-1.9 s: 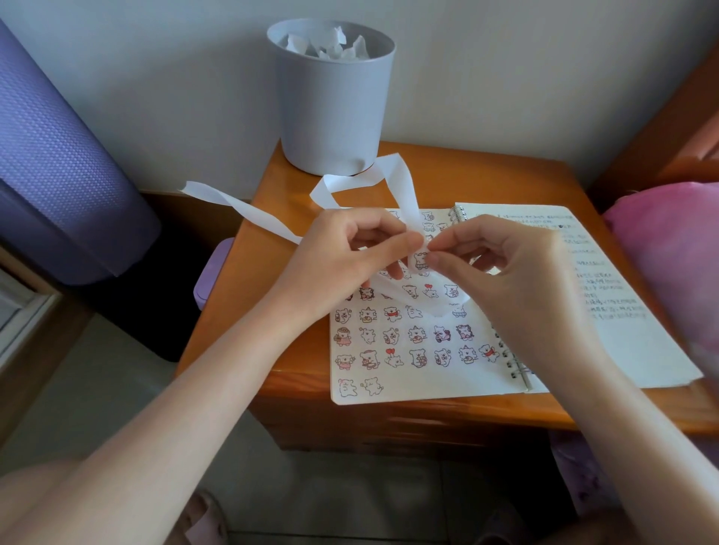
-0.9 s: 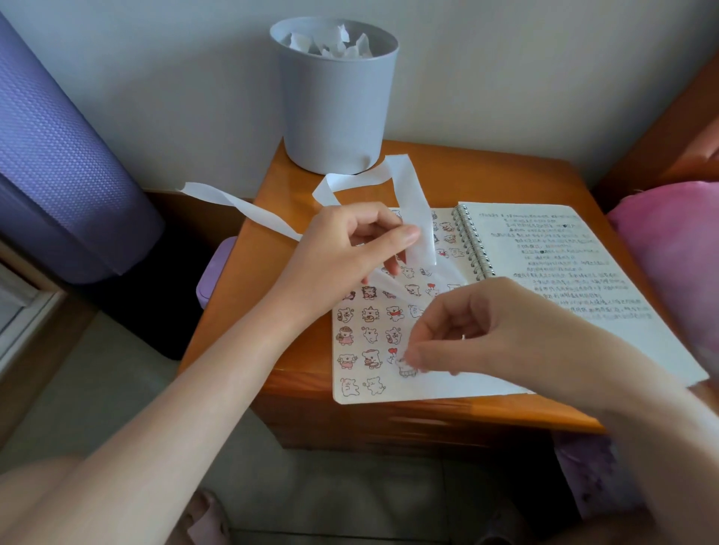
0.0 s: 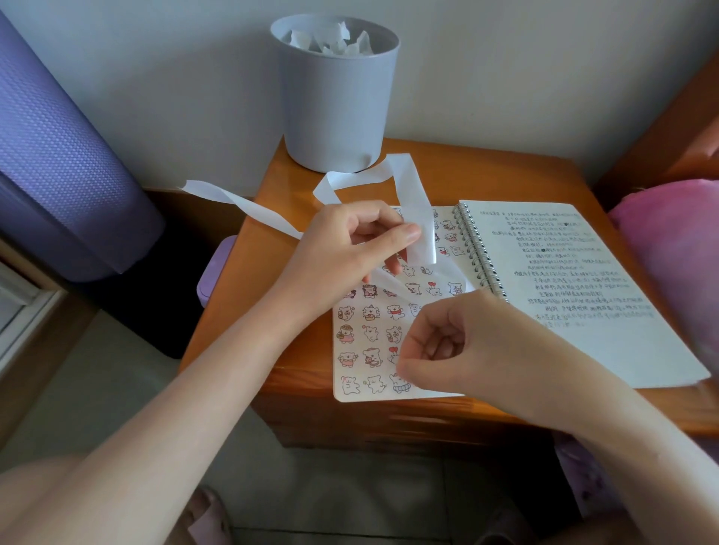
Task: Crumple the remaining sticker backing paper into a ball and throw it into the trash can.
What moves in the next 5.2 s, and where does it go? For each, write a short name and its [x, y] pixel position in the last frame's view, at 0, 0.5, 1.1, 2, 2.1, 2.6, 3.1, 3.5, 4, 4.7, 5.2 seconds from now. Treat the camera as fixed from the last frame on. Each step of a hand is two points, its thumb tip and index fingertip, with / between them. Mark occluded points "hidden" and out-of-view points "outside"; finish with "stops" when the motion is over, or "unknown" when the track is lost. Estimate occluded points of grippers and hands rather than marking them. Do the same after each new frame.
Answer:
white sticker backing strip: [413, 202] [414, 203] [413, 203] [413, 203] [413, 203] [417, 206] [399, 204] [406, 211] [396, 208] [373, 217] [355, 173]
left hand: [416, 228]/[414, 245] [416, 228]/[414, 245] [416, 228]/[416, 245] [416, 229]/[414, 247] [416, 229]/[414, 247] [423, 238]/[422, 234] [430, 281]/[432, 264] [417, 271]/[390, 139] [432, 229]/[428, 190] [376, 164]/[389, 167] [338, 62]/[337, 54]
right hand: [391, 369]/[399, 371] [390, 364]/[398, 368] [391, 364]/[397, 368] [386, 375]/[410, 348] [395, 363]/[411, 350] [431, 317]/[434, 263] [438, 270]/[419, 225] [453, 244]/[445, 237] [445, 223]/[432, 210] [394, 230]/[379, 183] [420, 255]/[379, 201]

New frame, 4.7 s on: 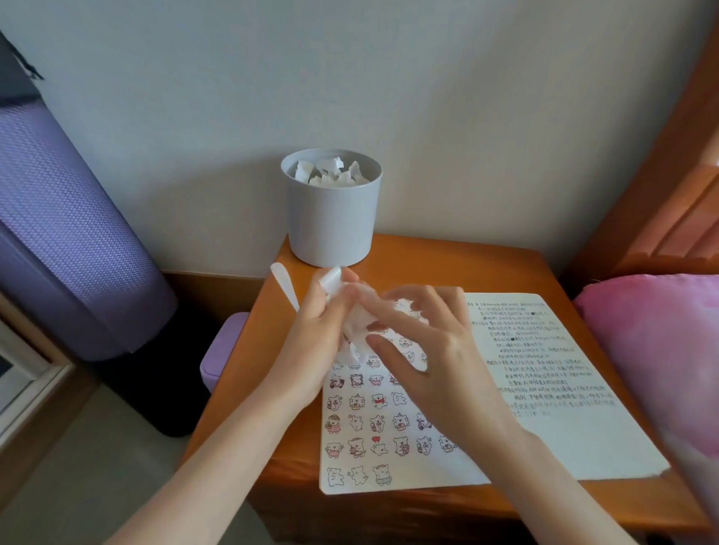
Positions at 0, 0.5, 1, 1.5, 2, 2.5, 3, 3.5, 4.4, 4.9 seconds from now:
white sticker backing strip: [356, 319] [339, 290] [319, 290] [342, 303] [347, 322] [325, 337] [366, 327] [343, 307] [352, 213] [356, 167]
left hand: [359, 276]/[371, 276] [324, 223]/[324, 220] [284, 200]/[308, 208] [398, 306]/[371, 269] [349, 270]/[368, 271] [323, 269]/[305, 249] [358, 276]/[383, 304] [358, 283]/[380, 282] [361, 267]/[339, 324] [342, 146]/[340, 134]
right hand: [372, 332]/[361, 293] [398, 350]/[361, 306] [375, 330]/[378, 310] [400, 311]/[394, 300] [376, 319]/[361, 291] [336, 371]/[323, 313] [375, 324]/[368, 313] [352, 321]/[342, 315] [390, 308]/[374, 297] [395, 294]/[382, 289]

